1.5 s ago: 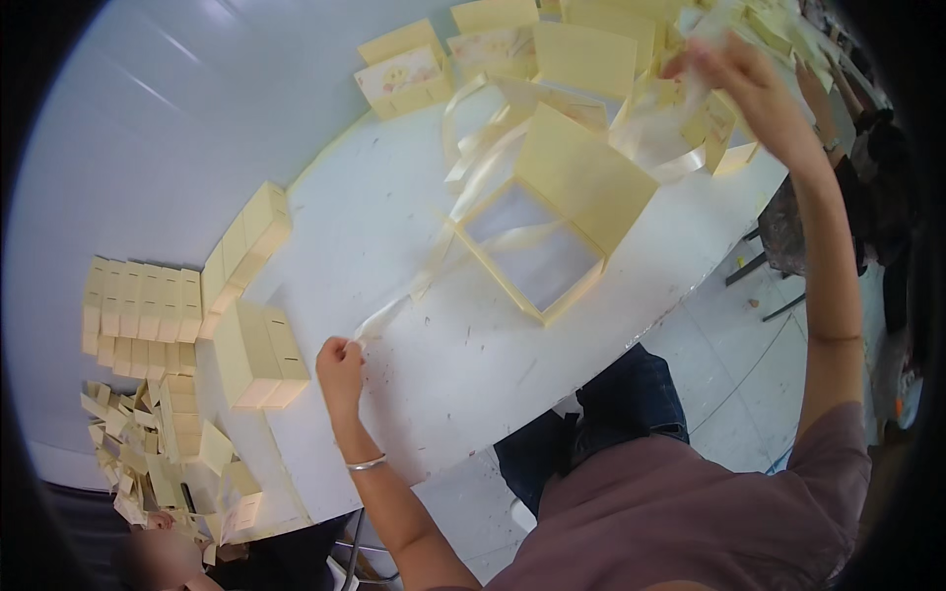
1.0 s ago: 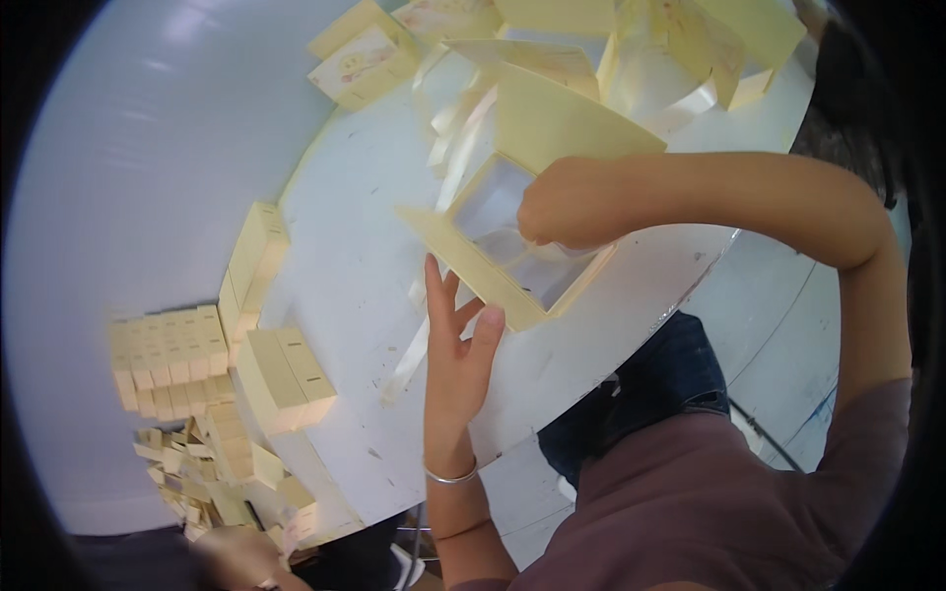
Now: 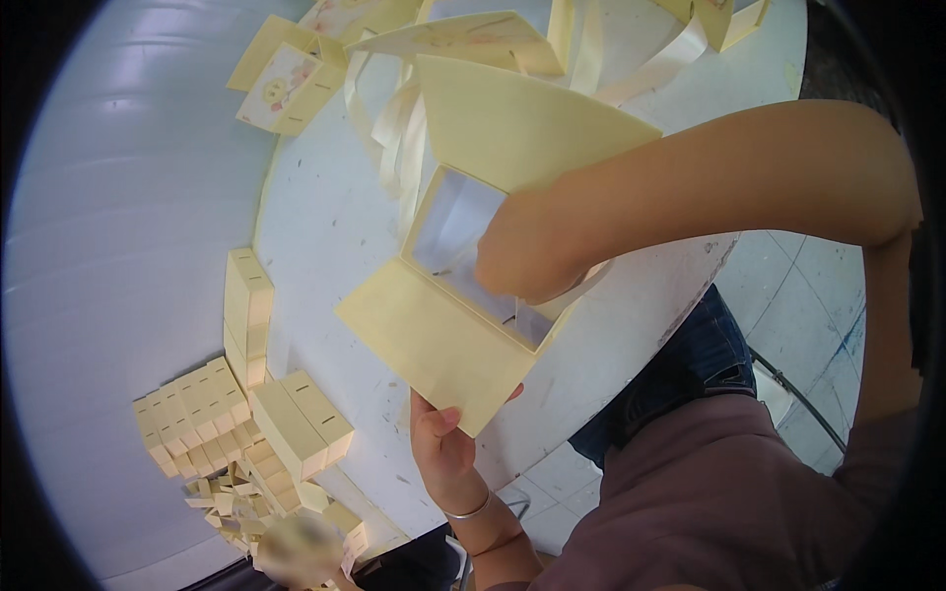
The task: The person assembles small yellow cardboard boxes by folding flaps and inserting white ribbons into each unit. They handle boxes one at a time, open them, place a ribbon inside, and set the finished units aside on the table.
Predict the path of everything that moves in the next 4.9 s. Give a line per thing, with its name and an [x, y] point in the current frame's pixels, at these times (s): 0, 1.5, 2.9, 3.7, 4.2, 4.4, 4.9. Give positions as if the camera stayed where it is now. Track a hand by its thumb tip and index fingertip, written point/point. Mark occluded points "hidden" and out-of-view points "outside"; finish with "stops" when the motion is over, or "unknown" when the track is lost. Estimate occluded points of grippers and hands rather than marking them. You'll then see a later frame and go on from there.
yellow cardboard gift box: [485, 259] [510, 267] outside stops
yellow cardboard gift box: [316, 417] [316, 417] [322, 427] [532, 340] [529, 295] [522, 268] [540, 256]
white satin ribbon: [461, 263] [461, 355] [538, 91] stops
left hand: [446, 411]/[444, 341] [434, 443]/[433, 451] [309, 502]/[324, 451] [563, 404]/[490, 360] [499, 370]/[496, 369] [498, 355]/[499, 361] [498, 350]/[499, 362]
right hand: [543, 262]/[548, 262] [596, 342]/[597, 312] [590, 383]/[531, 319] [507, 340]/[513, 283] [602, 400]/[598, 366] [577, 304]/[549, 278] [523, 273]/[502, 223]

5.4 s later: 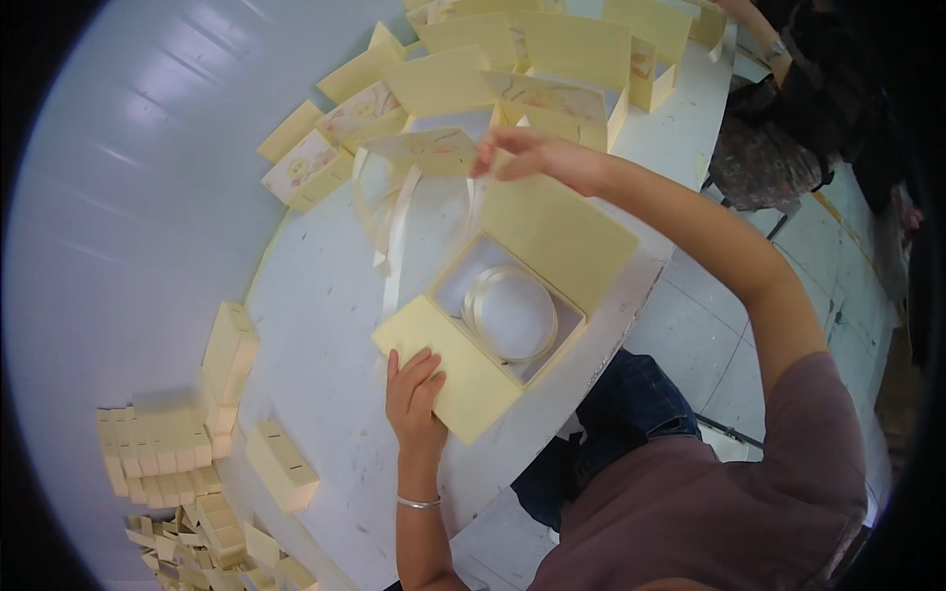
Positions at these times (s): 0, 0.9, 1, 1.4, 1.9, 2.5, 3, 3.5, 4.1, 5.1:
yellow cardboard gift box: [510, 303] [529, 311] [529, 311] [529, 311] [529, 311] [526, 301] [520, 303] [524, 301] [546, 281] [507, 314]
white satin ribbon: [510, 313] [507, 294] [494, 286] [517, 258] [713, 234] [614, 313] [612, 320] [585, 327] [515, 285] [522, 259]
left hand: [441, 379]/[440, 380] [447, 297]/[408, 252] [461, 276]/[440, 240] [396, 359]/[408, 342] [436, 407]/[434, 385] [451, 367]/[416, 320] [431, 368]/[439, 339] [470, 337]/[458, 328] [387, 437]/[384, 447] [477, 411]/[466, 378]
right hand: [494, 176]/[489, 168] [480, 224]/[479, 226] [483, 217]/[479, 220] [635, 23]/[601, 18] [588, 155]/[584, 170] [509, 284]/[499, 293] [495, 301]/[488, 304] [511, 315]/[480, 311] [732, 9]/[705, 33] [557, 322]/[557, 324]

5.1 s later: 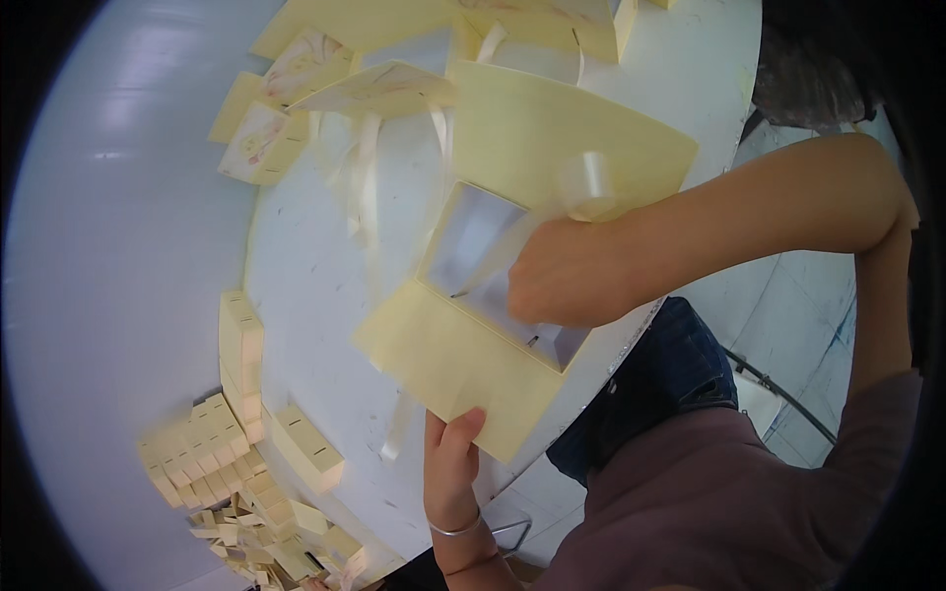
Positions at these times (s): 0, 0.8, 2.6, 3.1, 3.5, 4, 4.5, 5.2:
yellow cardboard gift box: [510, 273] [515, 248] [548, 22] stops
yellow cardboard gift box: [307, 448] [307, 448] [497, 355] [496, 349] [500, 341] [506, 330] [502, 330] [492, 426]
white satin ribbon: [503, 251] [414, 199] stops
white satin ribbon: hidden hidden hidden hidden hidden [505, 342] [489, 347] [333, 550]
left hand: [476, 411]/[464, 363] [507, 361]/[499, 350] [432, 464]/[430, 427] [497, 362]/[428, 316] [394, 405]/[406, 362] [411, 402]/[422, 371] [364, 412]/[357, 371] [482, 512]/[534, 503]
right hand: [567, 295]/[568, 297] [544, 326]/[534, 310] [507, 419]/[455, 353] [505, 346]/[467, 293] [482, 326]/[431, 287] [480, 226]/[409, 213] [513, 336]/[504, 312] unknown

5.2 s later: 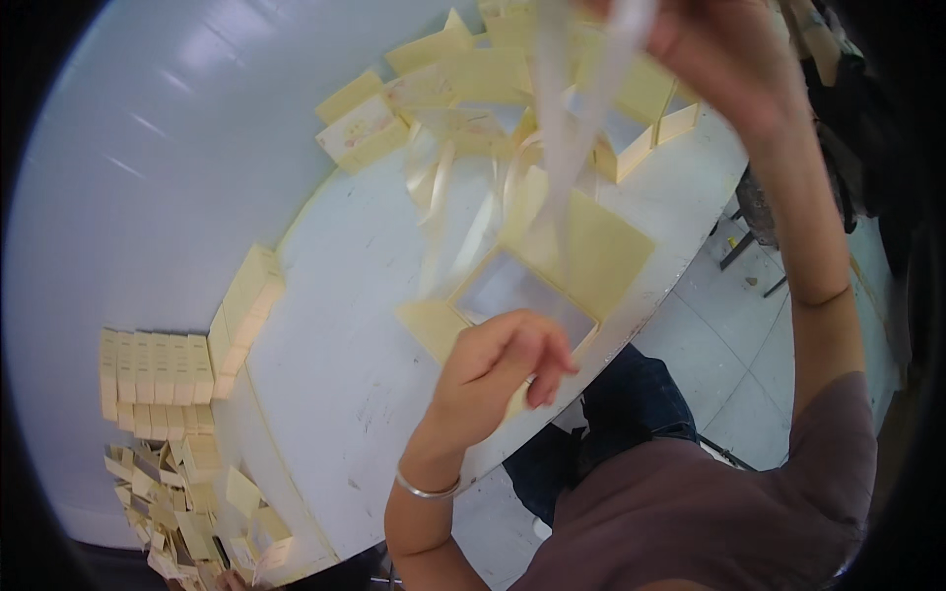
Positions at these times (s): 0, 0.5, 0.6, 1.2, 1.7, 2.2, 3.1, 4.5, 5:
yellow cardboard gift box: [525, 298] [525, 298] [525, 298] [525, 298] [525, 298] [515, 321] [513, 323] [529, 308] [504, 322]
white satin ribbon: [569, 133] hidden hidden [629, 340] [598, 306] [581, 330] [579, 326] [552, 323] [508, 308]
left hand: [535, 331]/[568, 343] [875, 436]/[869, 214] [879, 419]/[885, 288] [617, 334]/[607, 330] [430, 311]/[361, 268] [453, 369]/[431, 336] [450, 375]/[431, 340] [384, 366]/[383, 370] [343, 418]/[342, 425]

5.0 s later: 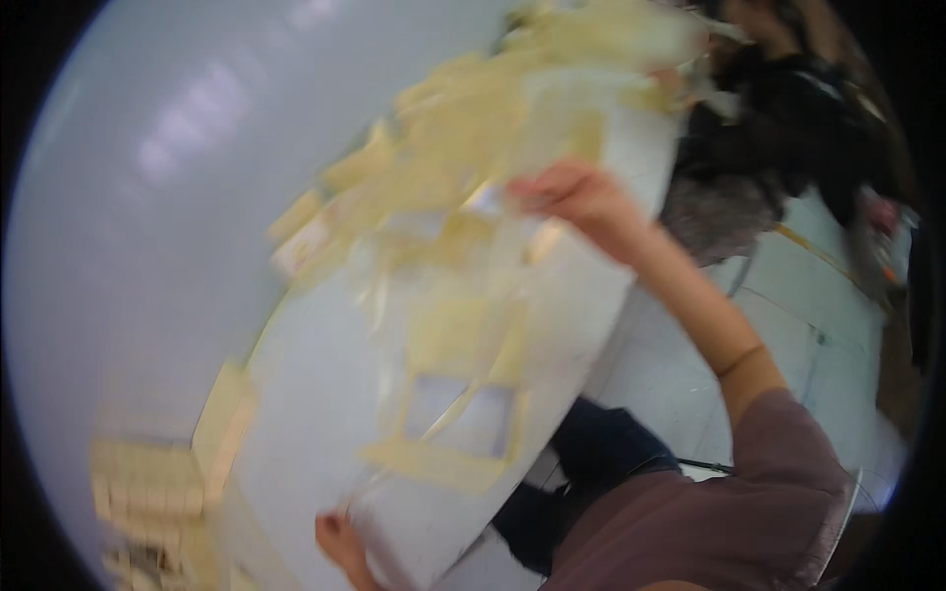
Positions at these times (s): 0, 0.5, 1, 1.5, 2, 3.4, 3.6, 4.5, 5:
yellow cardboard gift box: [458, 411] [458, 411] [446, 374] [460, 364] [423, 378] [503, 205] stops
yellow cardboard gift box: [232, 394] [232, 394] [232, 394] [232, 394] [232, 394] [232, 394] [232, 394] [236, 371] [334, 433]
yellow cardboard gift box: [217, 434] [217, 434] [217, 434] [217, 434] [217, 434] [217, 434] [217, 434] [242, 405] [276, 444]
yellow cardboard gift box: [208, 471] [208, 471] [208, 471] [208, 471] [208, 471] [208, 471] [208, 471] [234, 434] [266, 486]
white satin ribbon: [466, 396] [479, 307] [445, 382] [453, 367] [401, 442] [423, 296] stops
left hand: [341, 509]/[341, 515] [349, 518]/[347, 526] [442, 451]/[416, 428] [411, 464]/[422, 436] [409, 490]/[402, 488] [318, 439]/[300, 437] [330, 439]/[310, 435] [268, 446]/[245, 438] [324, 462]/[299, 442]
right hand: [570, 209]/[538, 182] [527, 115]/[513, 126] [498, 384]/[500, 383] [496, 408]/[497, 410] [490, 390]/[464, 369] [465, 337]/[434, 336] [356, 372]/[331, 364] [278, 411]/[268, 384] [391, 475]/[356, 452]

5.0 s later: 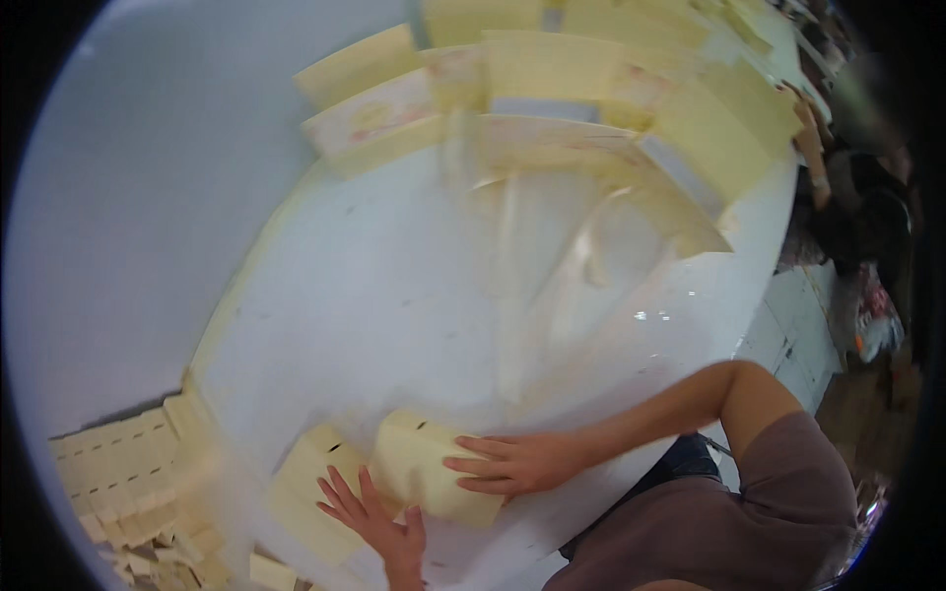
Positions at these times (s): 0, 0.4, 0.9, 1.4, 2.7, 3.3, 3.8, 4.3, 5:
yellow cardboard gift box: [436, 465] [549, 451] [594, 440] [578, 426] [598, 387] [693, 459] [693, 459] [693, 459] [622, 404]
white satin ribbon: hidden hidden hidden hidden [619, 425] [830, 437] [823, 357] [703, 462] [672, 413]
left hand: [417, 499]/[360, 467] [571, 509]/[502, 441] [607, 432]/[598, 385] [621, 441]/[556, 428] [567, 453]/[548, 413] [770, 456]/[772, 430] [741, 458]/[731, 425] [692, 482]/[686, 474] [594, 484]/[537, 447]
right hand: [505, 496]/[464, 480] [599, 389]/[571, 409] [661, 431]/[657, 391] [632, 479]/[633, 420] [645, 393]/[630, 387] [869, 431]/[850, 451] [862, 301]/[863, 282] [725, 446]/[739, 430] [612, 389]/[609, 387]

